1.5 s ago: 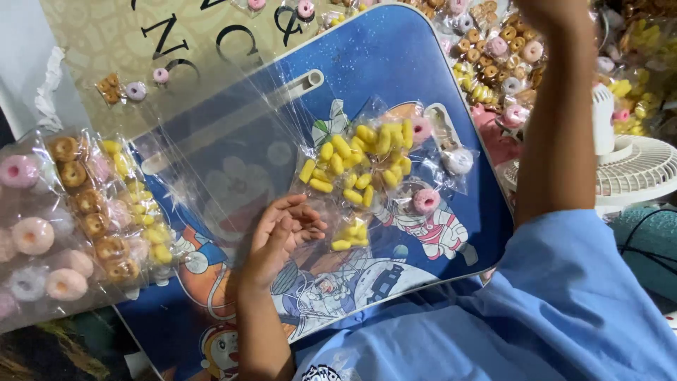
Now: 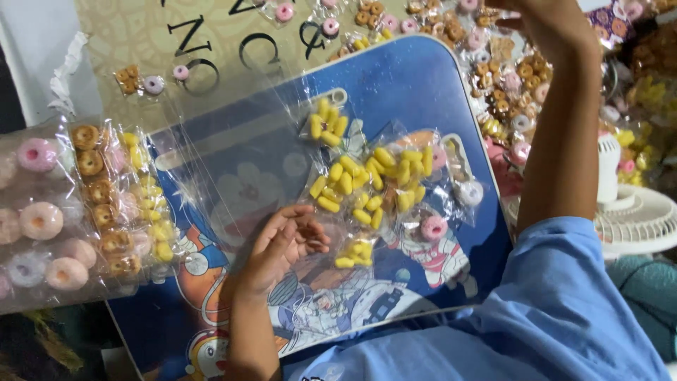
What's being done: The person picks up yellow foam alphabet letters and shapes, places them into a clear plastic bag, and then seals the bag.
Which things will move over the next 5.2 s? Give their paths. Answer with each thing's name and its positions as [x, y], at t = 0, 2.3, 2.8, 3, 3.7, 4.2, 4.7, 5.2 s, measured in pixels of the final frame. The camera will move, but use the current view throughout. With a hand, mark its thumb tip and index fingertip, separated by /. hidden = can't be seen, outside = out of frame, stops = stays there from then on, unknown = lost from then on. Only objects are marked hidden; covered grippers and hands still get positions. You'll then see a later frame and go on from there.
small packet of yellow foam pieces: [328, 123] [328, 123] [328, 123] [328, 123] [328, 123] [328, 123] [328, 123] [295, 163]
small packet of yellow foam pieces: [415, 163] [415, 163] [415, 163] [415, 163] [417, 169] [420, 174] [432, 191] [432, 191]
small packet of yellow foam pieces: hidden [376, 226] [376, 226] [376, 226] [376, 226] [398, 253] outside outside
small packet of yellow foam pieces: hidden hidden [615, 6] [587, 32] [361, 232] [381, 192] [395, 189] [395, 189]
left hand: [292, 228]/[312, 212] [277, 221]/[299, 204] [284, 223]/[306, 203] [289, 228]/[308, 207] [289, 276]/[279, 244] [303, 273]/[270, 245] [301, 277]/[268, 247] [293, 326]/[263, 282]
right hand: outside [580, 42]/[588, 31] [595, 8]/[598, 6] unknown

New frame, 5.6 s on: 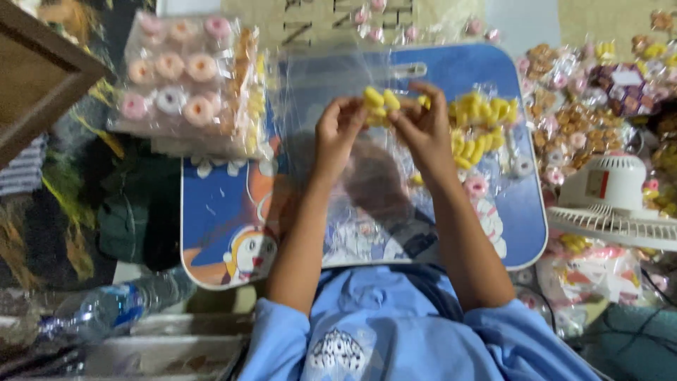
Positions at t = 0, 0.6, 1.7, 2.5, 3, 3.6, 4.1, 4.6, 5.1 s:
small packet of yellow foam pieces: [380, 105] [379, 110] [381, 123] [386, 122] [386, 123] [386, 123] [381, 119] stops
left hand: [366, 112]/[363, 105] [358, 111]/[355, 105] [373, 121]/[368, 112] [382, 128]/[377, 119] [385, 132]/[379, 117] [385, 130]/[379, 119] [379, 126]/[375, 117] stops
right hand: [386, 117]/[411, 92] [393, 113]/[402, 108] [393, 116]/[397, 118] [408, 110]/[407, 111] [404, 111]/[406, 111] [412, 106]/[409, 109] [403, 112]/[402, 107] stops

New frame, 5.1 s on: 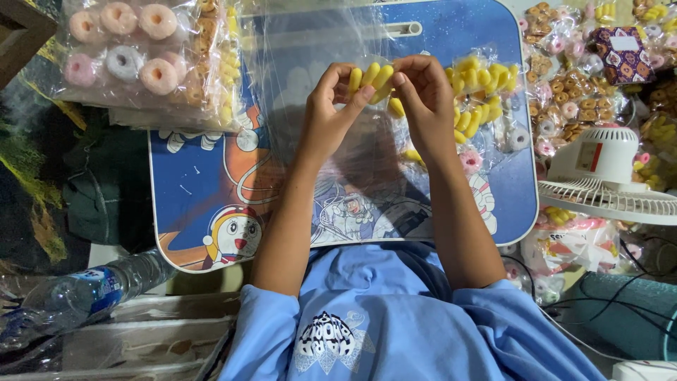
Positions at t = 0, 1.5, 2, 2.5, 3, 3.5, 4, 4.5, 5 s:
small packet of yellow foam pieces: [371, 81] [377, 59] [447, 45] [391, 109] [388, 129] [388, 119] [404, 115] [413, 108] [540, 192]
large clear plastic bag: [320, 95] [320, 95] [320, 95] [320, 95] [320, 95] [326, 89] [326, 103] [328, 104] [324, 111]
left hand: [371, 88]/[364, 79] [364, 82]/[359, 74] [363, 86]/[358, 67] [341, 163]/[338, 116] [357, 170]/[338, 125] [337, 171]/[333, 163] [339, 164]/[333, 146] [327, 152]/[329, 144] [324, 134]/[327, 130]
right hand: [394, 76]/[396, 68] [394, 77]/[404, 63] [444, 68]/[460, 48] [395, 121]/[399, 102] [391, 144]/[399, 126] [393, 137]/[402, 119] [405, 132]/[411, 108] [418, 119]/[424, 107] [542, 203]/[543, 206]

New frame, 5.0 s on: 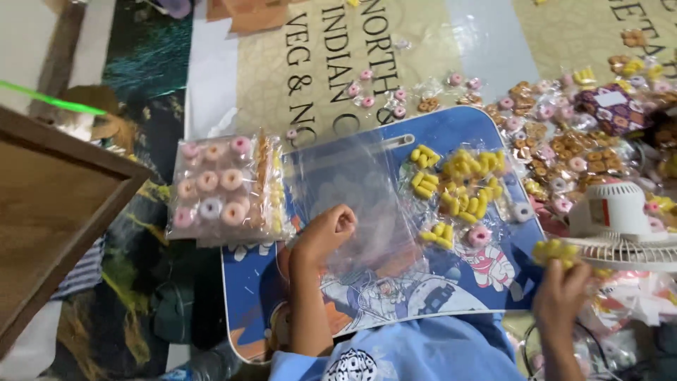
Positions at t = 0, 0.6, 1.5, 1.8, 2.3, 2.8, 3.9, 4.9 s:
small packet of yellow foam pieces: [555, 252] [550, 258] [542, 253] [541, 250] [535, 250] [457, 276] [384, 225] [332, 195]
large clear plastic bag: [349, 206] [354, 197] [358, 206] [360, 215] [363, 211] [363, 213] [362, 209] [363, 206]
left hand: [350, 229]/[352, 226] [352, 220]/[351, 219] [377, 240]/[381, 233] [378, 244]/[381, 235] [382, 265]/[386, 251] [396, 248]/[397, 244] [405, 254]/[410, 238] [405, 263]/[415, 247]
right hand: [559, 262]/[563, 265] [552, 268]/[558, 265] [545, 264]/[549, 259] [544, 260]/[547, 256] [545, 261]/[549, 255] [462, 286]/[459, 267] [391, 275]/[383, 250] [347, 223]/[332, 207]

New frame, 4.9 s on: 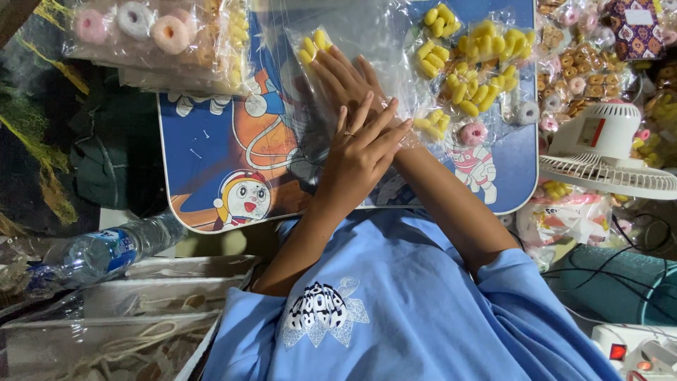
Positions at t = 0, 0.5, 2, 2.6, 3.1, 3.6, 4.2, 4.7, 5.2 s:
small packet of yellow foam pieces: [314, 45] [308, 35] [305, 33] [305, 28] [306, 29] [309, 28] [311, 30] stops
large clear plastic bag: [349, 74] [346, 71] [343, 64] [340, 58] [346, 59] [351, 55] [351, 57] [358, 60] [357, 61]
left hand: [394, 143]/[412, 124] [399, 143]/[415, 125] [350, 88]/[348, 81] [324, 58]/[328, 30] [326, 59]/[332, 33] [323, 55]/[331, 33] [319, 49]/[332, 30] [325, 60]/[337, 43] [325, 62]/[339, 48]
right hand: [328, 90]/[313, 63] [312, 79]/[302, 49] [303, 63]/[310, 45] [320, 75]/[314, 45] [321, 79]/[314, 47] [322, 75]/[315, 46] [367, 177]/[349, 143] [545, 33]/outside [537, 30]/[533, 41]

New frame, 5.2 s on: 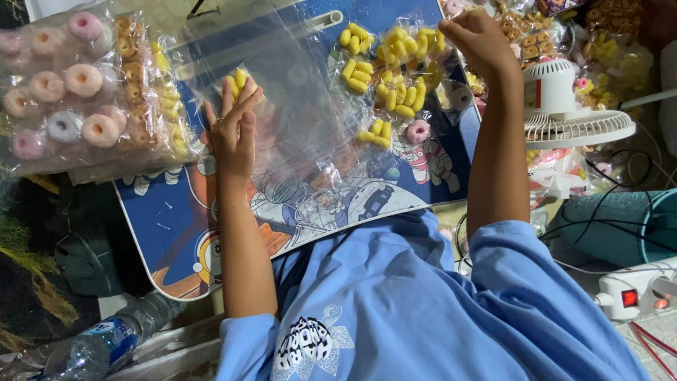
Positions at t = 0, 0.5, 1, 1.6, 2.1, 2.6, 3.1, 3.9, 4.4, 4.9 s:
small packet of yellow foam pieces: [429, 40] [460, 19] [298, 63] [280, 85] [277, 86] [290, 91] [292, 93] [266, 83] [283, 87] [288, 92]
large clear plastic bag: [284, 101] [284, 103] [275, 119] stops
left hand: [251, 112]/[265, 93] [257, 116]/[267, 101] [281, 100]/[267, 62] [277, 98]/[253, 71] [280, 99]/[254, 71] [276, 97]/[271, 88] [277, 100]/[280, 91] [268, 96]/[258, 72] [286, 103]/[276, 84] [285, 105]/[281, 92]
right hand: [443, 23]/[445, 32] [476, 8]/[482, 3] [320, 61]/[327, 51] [299, 87]/[299, 78] [294, 92]/[300, 88] [303, 81]/[306, 79] [306, 80]/[311, 82] [290, 95]/[288, 78] [297, 86]/[298, 75] [295, 91]/[298, 77]

